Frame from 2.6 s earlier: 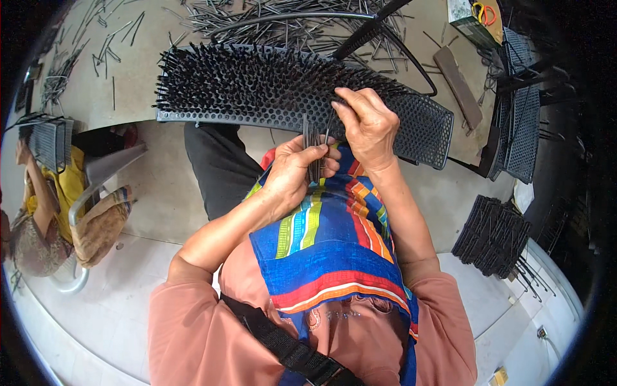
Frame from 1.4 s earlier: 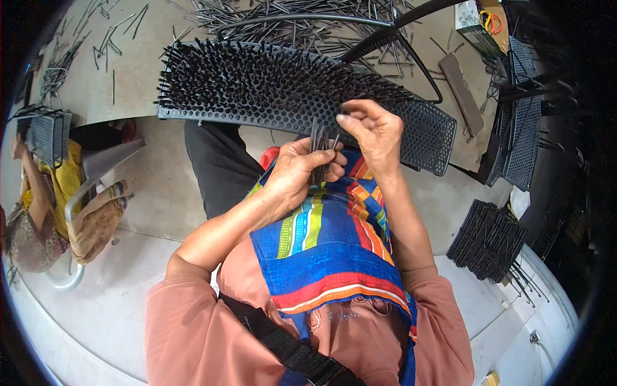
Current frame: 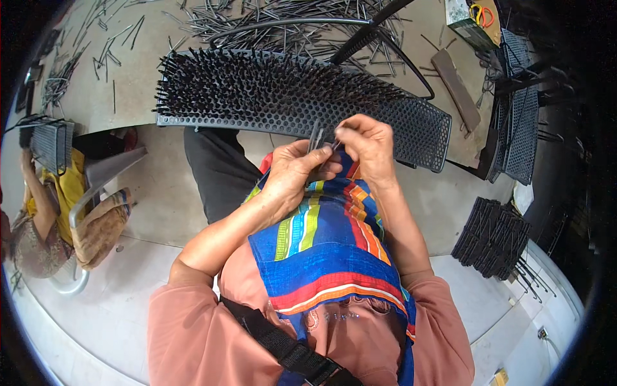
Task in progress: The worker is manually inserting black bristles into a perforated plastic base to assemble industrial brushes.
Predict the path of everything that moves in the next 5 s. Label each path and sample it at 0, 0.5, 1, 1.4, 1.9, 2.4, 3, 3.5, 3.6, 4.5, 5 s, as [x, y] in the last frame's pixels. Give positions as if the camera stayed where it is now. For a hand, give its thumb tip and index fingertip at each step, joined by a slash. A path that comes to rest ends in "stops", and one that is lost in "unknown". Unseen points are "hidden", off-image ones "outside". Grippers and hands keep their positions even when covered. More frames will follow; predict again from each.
small bunch of thin black bristles: [316, 152] [311, 161] [314, 159] [313, 157] [315, 152] [304, 145] [301, 142] [301, 141] [305, 132] [303, 142] hidden
single black bristle: [333, 149] [354, 103] [353, 100] [346, 98] hidden hidden hidden hidden hidden hidden hidden
single black bristle: hidden hidden hidden hidden hidden [319, 145] [327, 104] hidden hidden hidden hidden
left hand: [327, 149]/[332, 149] [317, 154]/[327, 157] [318, 157]/[327, 158] [317, 153]/[327, 153] [320, 149]/[332, 151] [312, 152]/[323, 153] [304, 150]/[318, 153] [303, 147]/[316, 153] [303, 147]/[315, 153] [302, 145]/[318, 147] [314, 148]/[324, 155]
right hand: [338, 133]/[337, 128] [368, 102]/[372, 98] [356, 102]/[358, 97] [353, 98]/[355, 93] [334, 127]/[337, 126] [321, 131]/[321, 127] [338, 98]/[341, 94] [310, 130]/[310, 121] [305, 141]/[304, 132] [311, 118]/[311, 109] [341, 101]/[343, 95]

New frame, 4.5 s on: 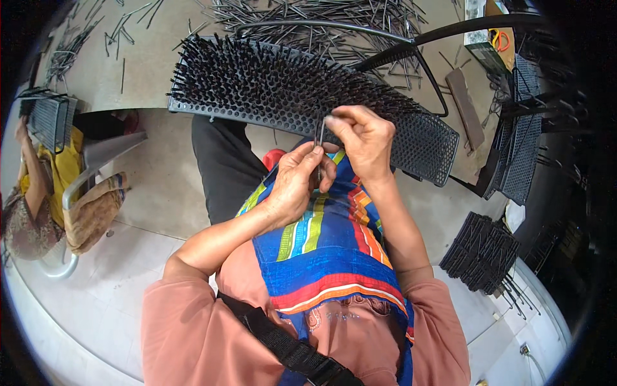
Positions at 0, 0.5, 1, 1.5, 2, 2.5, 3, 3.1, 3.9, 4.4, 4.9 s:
thick bundle of thin black bristles: hidden hidden hidden hidden hidden hidden hidden hidden outside [341, 4] [345, 11]
single black bristle: hidden [356, 110] [357, 108] [350, 105] [343, 102] hidden hidden hidden hidden hidden hidden
left hand: [318, 147]/[333, 151] [329, 152]/[337, 159] [333, 159]/[336, 159] [337, 162]/[340, 160] [335, 168]/[339, 163] [310, 75]/[315, 53] [259, 44]/[283, 2] [259, 49]/[283, 3] [272, 20]/outside [335, 13]/[353, 2] [327, 22]/[351, 5]
right hand: [331, 122]/[331, 113] [363, 109]/[365, 104] [364, 109]/[367, 104] [354, 110]/[357, 105] [350, 110]/[353, 102] [368, 135]/[371, 127] [423, 66]/[426, 49] [403, 63]/[403, 29] [375, 8]/outside outside [404, 47]/[401, 37]

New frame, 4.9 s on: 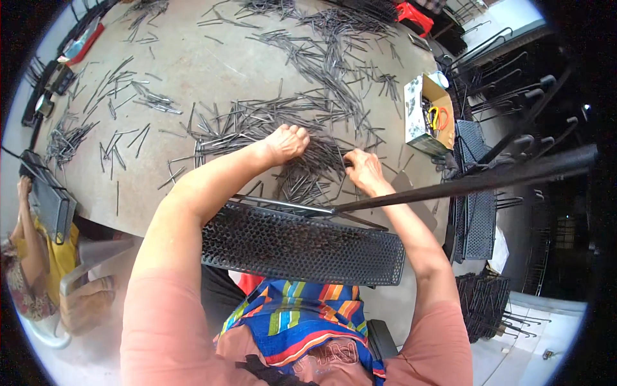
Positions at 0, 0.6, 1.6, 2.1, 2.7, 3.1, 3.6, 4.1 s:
thick bundle of thin black bristles: [301, 143] [288, 107] [303, 115] [335, 83] [312, 96] [320, 112] [337, 127] [211, 115]
left hand: [286, 156]/[305, 136] [296, 110]/[295, 102] [310, 93]/[303, 93] [358, 94]/[343, 86] [331, 93]/[319, 91] [329, 117]/[321, 108] [317, 157]/[310, 144] [213, 108]/[207, 112]
right hand: [352, 169]/[349, 159] [318, 143]/[330, 122] [333, 107]/[317, 112] [350, 100]/[324, 95] [345, 97]/[321, 102] [340, 98]/[319, 102] [347, 102]/[332, 103] [357, 138]/[362, 133]

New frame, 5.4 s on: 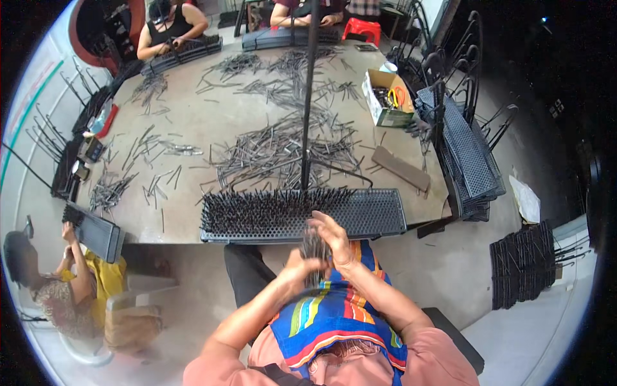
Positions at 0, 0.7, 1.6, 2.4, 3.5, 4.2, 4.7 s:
single black bristle: hidden hidden [321, 259] [331, 209] hidden hidden hidden
right hand: [320, 225]/[308, 222] [329, 246]/[328, 246] [323, 246]/[323, 246] [337, 206]/[339, 204] [328, 210]/[329, 206] stops

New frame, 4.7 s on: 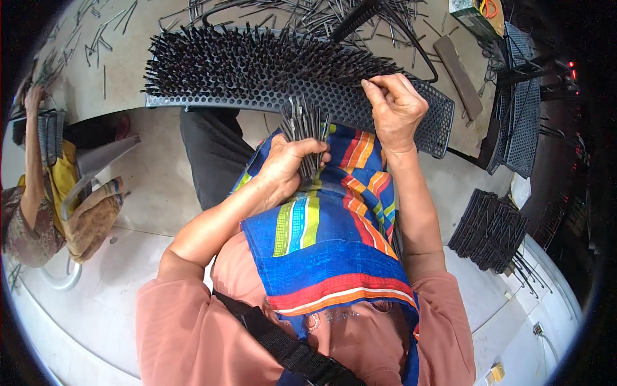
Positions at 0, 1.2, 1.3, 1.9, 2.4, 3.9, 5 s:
single black bristle: hidden [327, 133] [327, 133] [343, 80] hidden hidden hidden
single black bristle: hidden hidden hidden hidden hidden [342, 128] [364, 83]
right hand: [369, 82]/[374, 81] [344, 114]/[346, 102] [337, 120]/[337, 108] [361, 77]/[366, 72] [342, 96]/[341, 83] [355, 109]/[359, 105] [376, 78]/[381, 75]

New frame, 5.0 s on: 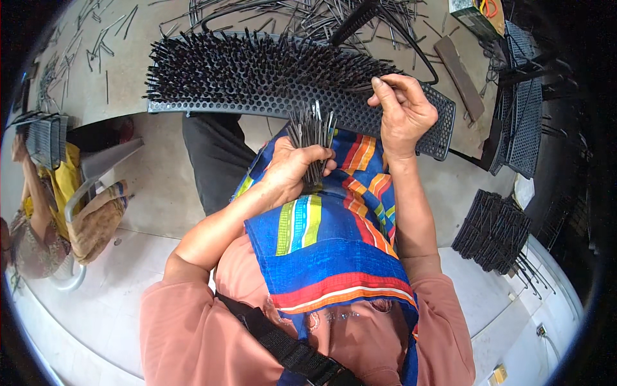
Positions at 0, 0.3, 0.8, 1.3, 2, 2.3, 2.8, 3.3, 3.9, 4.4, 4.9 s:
thick bundle of thin black bristles: [313, 143] [314, 142] [315, 141] [314, 142] [308, 142] [304, 150] [309, 158] [323, 164] [320, 157] [305, 153] [308, 154]
single black bristle: [364, 87] [357, 90] [350, 90] [349, 92] hidden hidden hidden hidden hidden hidden hidden
single black bristle: hidden hidden hidden hidden hidden hidden hidden hidden [339, 162] [368, 129] [352, 143]
left hand: [329, 152]/[328, 146] [329, 152]/[329, 147] [331, 152]/[330, 144] [330, 153]/[329, 146] [319, 153]/[320, 140] [316, 160]/[316, 147] [321, 170]/[322, 155] [335, 172]/[334, 160] [336, 163]/[338, 154] [323, 154]/[325, 152] [325, 156]/[325, 150]
right hand: [377, 82]/[382, 79] [373, 82]/[378, 79] [362, 83]/[365, 80] [359, 88]/[360, 83] [345, 89]/[346, 96] [334, 94]/[336, 94] [327, 102]/[337, 97] [334, 154]/[334, 141] [343, 142]/[344, 142] [390, 114]/[390, 110] [369, 117]/[375, 115]

